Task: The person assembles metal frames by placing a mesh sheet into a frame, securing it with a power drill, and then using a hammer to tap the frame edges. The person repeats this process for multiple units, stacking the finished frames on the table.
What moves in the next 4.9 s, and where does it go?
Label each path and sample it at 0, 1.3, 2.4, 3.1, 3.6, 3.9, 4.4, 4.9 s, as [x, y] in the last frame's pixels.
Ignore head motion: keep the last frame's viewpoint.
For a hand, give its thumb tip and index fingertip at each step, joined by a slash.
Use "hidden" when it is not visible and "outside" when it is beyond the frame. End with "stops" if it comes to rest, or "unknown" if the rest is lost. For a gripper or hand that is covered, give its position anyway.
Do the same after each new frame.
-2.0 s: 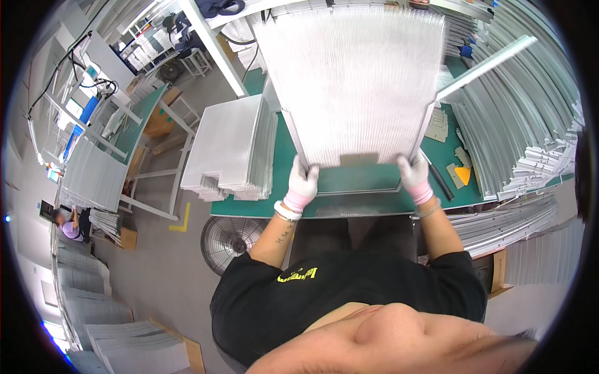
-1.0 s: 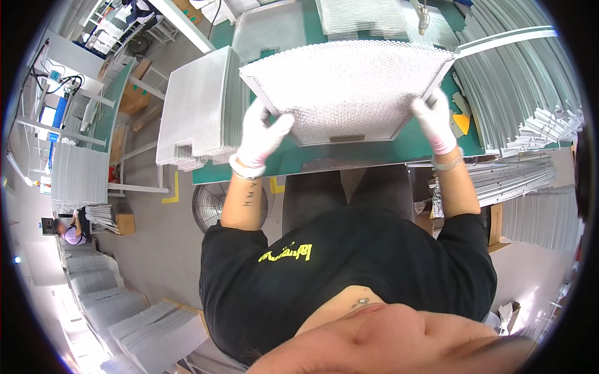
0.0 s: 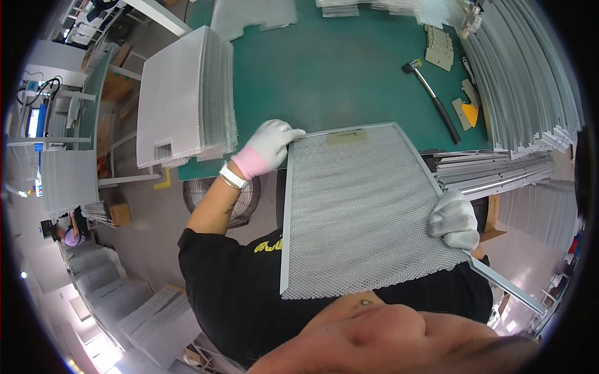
metal-framed mesh filter panel: [360, 213] [369, 136] [346, 106] [331, 107] [321, 105] [321, 110] [322, 106] [358, 80]
left hand: [295, 148]/[301, 133] [279, 166]/[262, 152] [263, 96]/[261, 91] [249, 70]/[199, 54] [237, 73]/[211, 57] [232, 81]/[210, 68] [222, 92]/[209, 82] [253, 5]/outside
right hand: [444, 248]/[447, 237] [472, 141]/[457, 113] [453, 75]/[420, 42] [385, 69]/[319, 46] [384, 69]/[321, 45] [382, 70]/[324, 47] [390, 64]/[351, 33] [440, 119]/[444, 109]

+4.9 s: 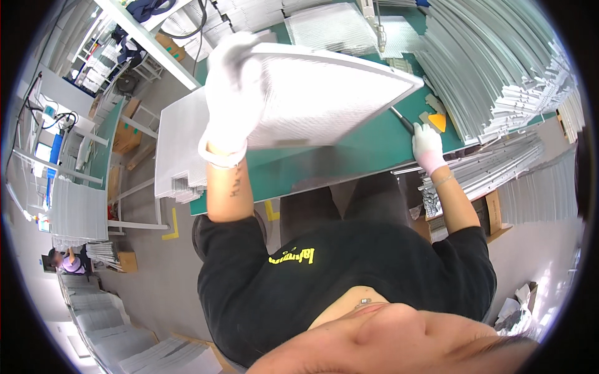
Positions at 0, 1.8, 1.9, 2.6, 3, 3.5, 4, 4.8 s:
metal-framed mesh filter panel: [314, 98] [303, 106] [301, 106] [299, 103] [300, 101] [299, 101] [295, 109] [334, 179]
mallet with black handle: [401, 118] [402, 134] stops
orange power drill with gray screw feeder: [374, 21] [362, 11] [358, 10] [353, 12] [350, 15] [358, 30] [373, 31] [359, 69]
left hand: [249, 62]/[247, 38] [394, 98]/[384, 95] [392, 95]/[382, 93] [388, 87]/[382, 88] [389, 91]/[384, 90] [393, 92]/[384, 86] [382, 116]/[377, 108] [311, 147]/[303, 138]

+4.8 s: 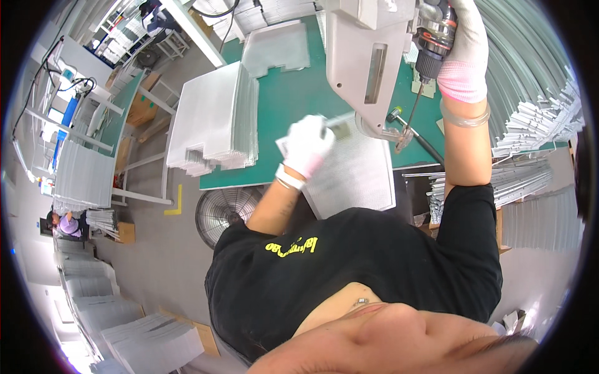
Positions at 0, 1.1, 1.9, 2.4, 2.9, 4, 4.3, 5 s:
metal-framed mesh filter panel: [348, 170] [399, 206] [395, 195] [349, 134] [352, 125] [357, 90] [356, 89] [350, 89]
mallet with black handle: [416, 136] [416, 136] [416, 136] [416, 136] [416, 136] [432, 136] [432, 125] [434, 128]
orange power drill with gray screw feeder: [398, 51] [374, 115] [374, 97] hidden hidden [460, 45] stops
left hand: [331, 135]/[324, 126] [374, 193]/[383, 181] [377, 183]/[378, 162] [333, 68]/[316, 65] [324, 51]/[310, 51] [373, 83]/[375, 71] [376, 77]/[378, 69] [372, 82]/[372, 70]
right hand: outside [411, 92]/[371, 63] [420, 56]/[390, 46] unknown

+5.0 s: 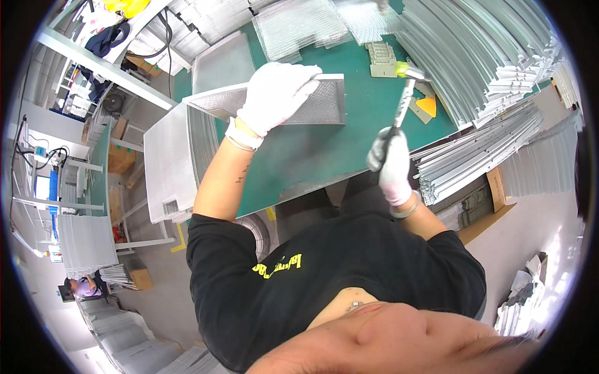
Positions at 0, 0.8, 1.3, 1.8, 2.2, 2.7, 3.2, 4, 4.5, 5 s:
metal-framed mesh filter panel: [295, 105] [260, 111] [285, 164] [370, 130] [509, 9] hidden hidden hidden hidden hidden
mallet with black handle: [401, 114] [394, 107] [392, 115] [390, 122] stops
notched mesh sheet: hidden hidden hidden hidden hidden hidden [170, 161] [287, 154] [315, 145] [317, 141]
notched mesh sheet: hidden hidden hidden hidden hidden hidden [172, 160] [287, 152] [296, 137] [134, 155]
left hand: [316, 88]/[314, 75] [347, 96]/[327, 93] [189, 165]/[213, 150] [247, 138]/[238, 115] [218, 158]/[192, 111] [192, 186]/[172, 192] [199, 185]/[177, 190] [315, 198]/[292, 181] [264, 170]/[249, 161] [134, 218]/[119, 206]
right hand: [394, 133]/[381, 134] [417, 133]/[405, 106] [380, 134]/[386, 105] [454, 164]/[461, 143] unknown

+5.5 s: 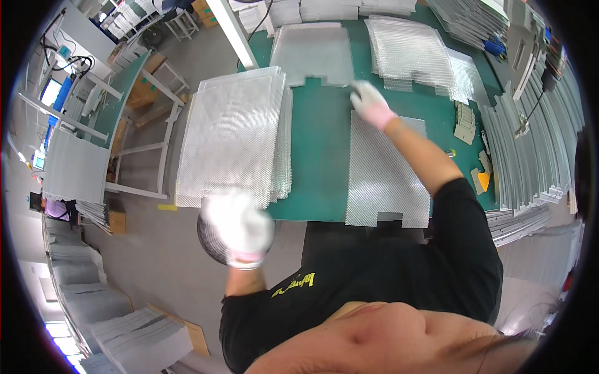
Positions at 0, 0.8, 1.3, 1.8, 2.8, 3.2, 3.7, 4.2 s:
shiny notched mesh sheet: hidden [307, 53] [306, 53] [307, 52] [376, 121] [388, 161] [384, 162] [389, 162]
thin notched mesh sheet: [313, 54] [313, 54] [305, 53] [306, 52] [376, 121] [393, 162] [319, 139] [268, 131]
left hand: [263, 203]/[261, 188] [359, 204]/[357, 181] [359, 204]/[356, 180] [360, 203]/[357, 179] [319, 180]/[301, 150] [356, 201]/[341, 173] [256, 195]/[220, 164] [220, 172]/[208, 150]
right hand: [355, 95]/[354, 84] [329, 77]/[339, 69] [325, 68]/[339, 53] [330, 61]/[340, 42] [434, 147]/[443, 123] [424, 211]/[438, 189] [416, 207]/[427, 180] [420, 196]/[436, 171]

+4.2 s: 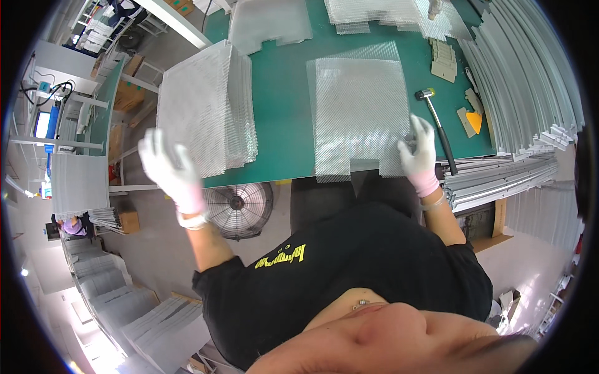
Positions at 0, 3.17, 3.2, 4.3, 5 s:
shiny notched mesh sheet: [358, 110] [390, 92] stops
left hand: [183, 149]/[167, 132] [330, 168]/[268, 81] [329, 163]/[265, 73] [376, 200]/[386, 139] [273, 200]/[127, 231]
right hand: [400, 143]/[413, 114] [554, 225]/[575, 208] [532, 221]/[551, 202] [482, 322]/[501, 295] [412, 22]/[424, 12]

